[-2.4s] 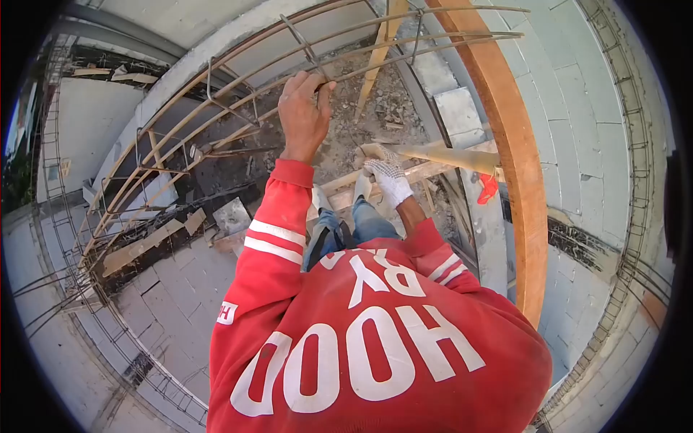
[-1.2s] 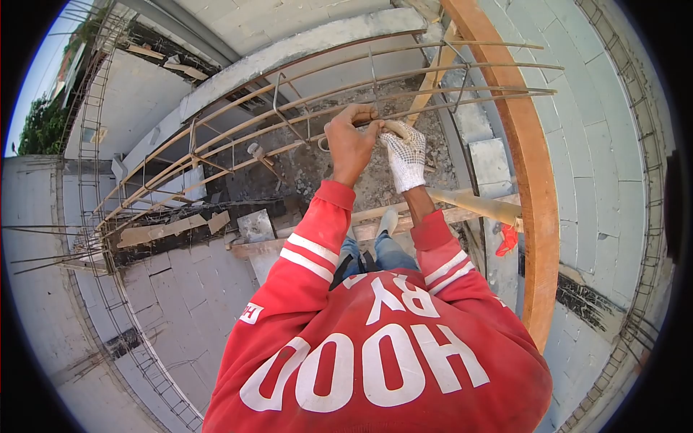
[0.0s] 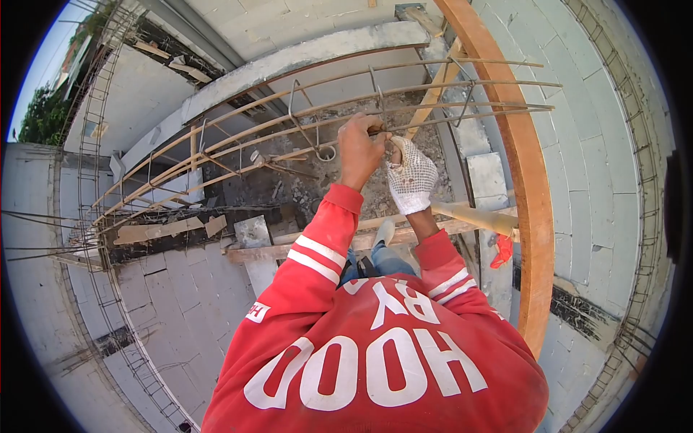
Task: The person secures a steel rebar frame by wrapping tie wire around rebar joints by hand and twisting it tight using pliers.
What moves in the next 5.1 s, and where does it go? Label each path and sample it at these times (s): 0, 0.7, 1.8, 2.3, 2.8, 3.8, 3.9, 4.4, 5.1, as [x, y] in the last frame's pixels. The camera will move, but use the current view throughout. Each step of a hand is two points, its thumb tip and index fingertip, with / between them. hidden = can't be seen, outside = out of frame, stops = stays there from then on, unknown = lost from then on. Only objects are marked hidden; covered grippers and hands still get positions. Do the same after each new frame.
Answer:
thin tie wire: [388, 133] [389, 133] [389, 128] [391, 133] [387, 163] [386, 148] [386, 136] [391, 126] hidden
left hand: [385, 136]/[380, 127] [387, 131]/[378, 128] [387, 133]/[380, 133] [385, 134]/[380, 133] [386, 149]/[387, 139] [393, 124]/[385, 118] [392, 120]/[380, 107] [390, 107]/[384, 84] [401, 106]/[384, 87]
right hand: [396, 151]/[393, 139] [401, 150]/[398, 140] [396, 123]/[400, 121] [402, 152]/[408, 131] [379, 173]/[381, 172] [375, 167]/[398, 141] [374, 150]/[391, 135] [384, 142]/[400, 135] [391, 160]/[397, 150]

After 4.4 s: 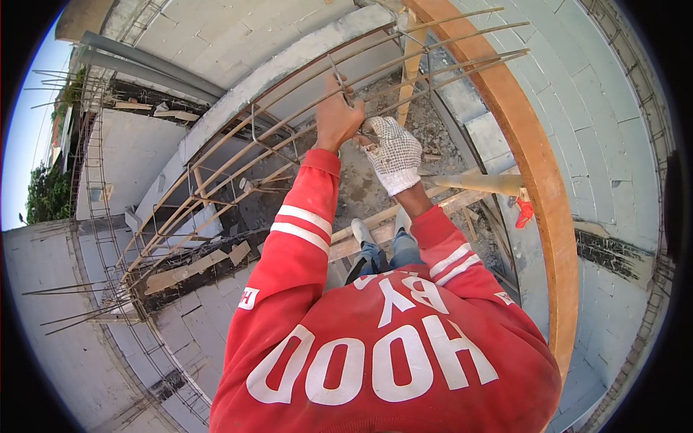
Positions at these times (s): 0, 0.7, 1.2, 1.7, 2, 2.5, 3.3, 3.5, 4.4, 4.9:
long steel pliers: hidden hidden hidden hidden [238, 206] [436, 210] [387, 161] [384, 147] [387, 168] [391, 176]
left hand: [357, 101]/[344, 80] [367, 96]/[345, 83] [371, 96]/[349, 77] unknown
right hand: [359, 137]/[374, 125] [369, 154]/[376, 141] [382, 162]/[385, 146] [269, 192]/[263, 172] [238, 212]/[229, 197] [433, 174]/[420, 166] [380, 182]/[385, 161] [369, 181]/[383, 147] [379, 176]/[383, 159] [388, 193]/[386, 165]

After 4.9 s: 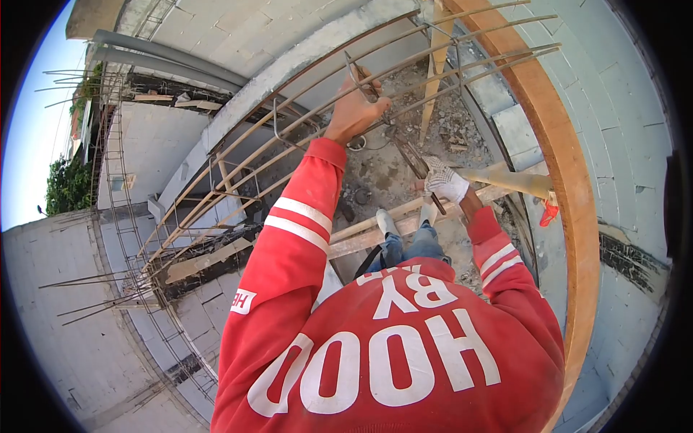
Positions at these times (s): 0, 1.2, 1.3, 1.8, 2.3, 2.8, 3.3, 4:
long steel pliers: [419, 171] [418, 157] [418, 158] [412, 136] [417, 178] [425, 160] [415, 168] [423, 173]
left hand: [384, 102]/[369, 81] [391, 94]/[383, 88] [389, 94]/[382, 89] [392, 98]/[373, 79] [390, 102]/[373, 81] [392, 102]/[372, 80] [393, 100]/[375, 78] [399, 98]/[377, 80]
right hand: [415, 189]/[413, 159] [418, 179]/[424, 156] [420, 178]/[424, 155] [411, 142]/[410, 135] [417, 193]/[409, 182] [431, 183]/[445, 157] [408, 200]/[412, 207] [417, 203]/[413, 198]

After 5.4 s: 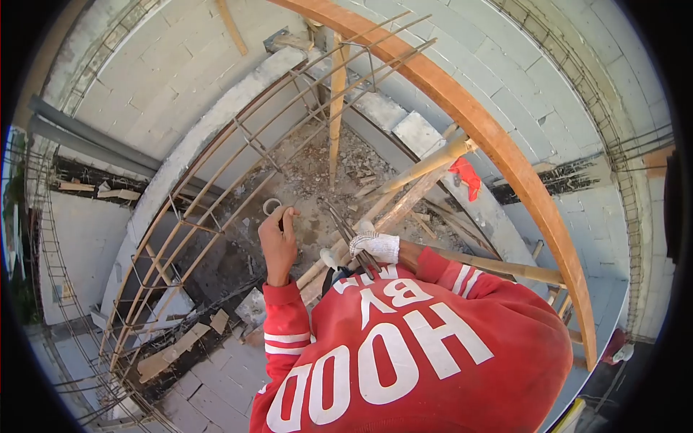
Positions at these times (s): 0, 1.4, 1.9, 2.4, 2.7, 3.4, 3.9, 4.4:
long steel pliers: [351, 238] [495, 131] stops
thin tie wire: hidden [419, 117] [383, 86] [385, 72] [398, 70] [381, 68] [399, 93] [382, 99]
rectangular steel stirrup: [370, 67] [370, 67] [370, 67] [377, 52] [385, 62] [377, 69] [378, 72] [371, 72]
left hand: [290, 210]/[292, 211] [423, 135]/[419, 129] [299, 112]/[279, 112] [288, 98]/[272, 105] [293, 110]/[281, 118] [296, 116]/[284, 121] [296, 118]/[284, 125] [295, 122]/[284, 124]
right hand: [351, 255]/[343, 257] [424, 113]/[410, 117] [382, 85]/[375, 91] [390, 69]/[380, 72] [397, 70]/[397, 65] [382, 74]/[379, 69] [397, 94]/[394, 99] [383, 105]/[380, 97]

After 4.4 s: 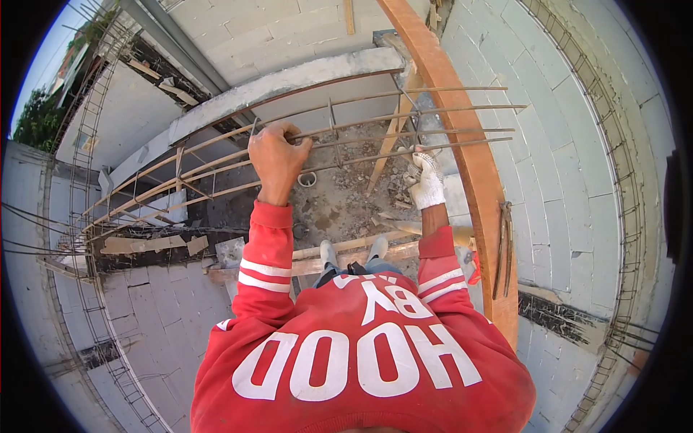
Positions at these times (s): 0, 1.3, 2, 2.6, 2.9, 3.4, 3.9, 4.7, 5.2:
thin tie wire: [417, 152] [420, 150] [403, 155] [399, 171] [401, 167] [400, 157] [409, 150] stops
left hand: [305, 138]/[295, 134] [414, 141]/[392, 109] [408, 160]/[403, 152] [406, 156]/[394, 143] [404, 156]/[385, 138] [404, 158]/[396, 150] [402, 157]/[398, 152] stops
right hand: [415, 158]/[417, 148] [413, 148]/[414, 145] [403, 161]/[400, 153] [396, 185]/[393, 174] [396, 181]/[394, 172] [399, 171]/[394, 165] [419, 150]/[415, 145] [412, 158]/[413, 152] [412, 167]/[411, 161]

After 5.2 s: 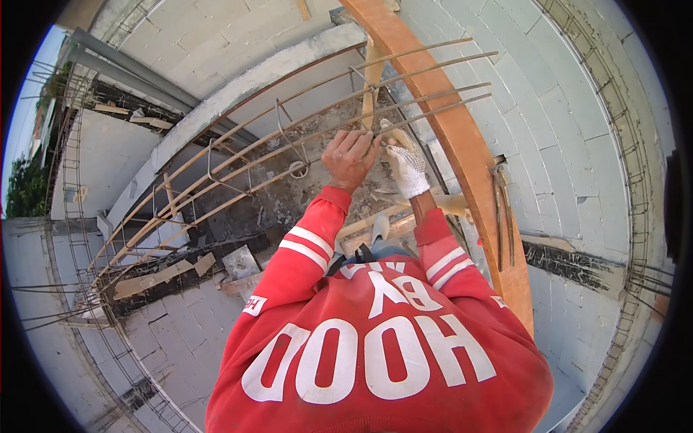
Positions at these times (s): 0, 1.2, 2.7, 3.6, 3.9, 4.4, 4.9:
long steel pliers: [504, 212] [504, 212] [504, 212] [387, 177] [365, 168] [368, 159] [374, 175]
left hand: [374, 140]/[372, 133] [378, 100]/[360, 75] [374, 99]/[356, 78] [364, 89]/[348, 68] [357, 88]/[342, 70] [355, 87]/[337, 70] [353, 98]/[345, 78]
right hand: [386, 148]/[384, 142] [371, 146]/[378, 141] [471, 204]/[484, 191] [386, 197]/[387, 183] [367, 200]/[366, 194] [377, 170]/[375, 154] [375, 195]/[367, 189]

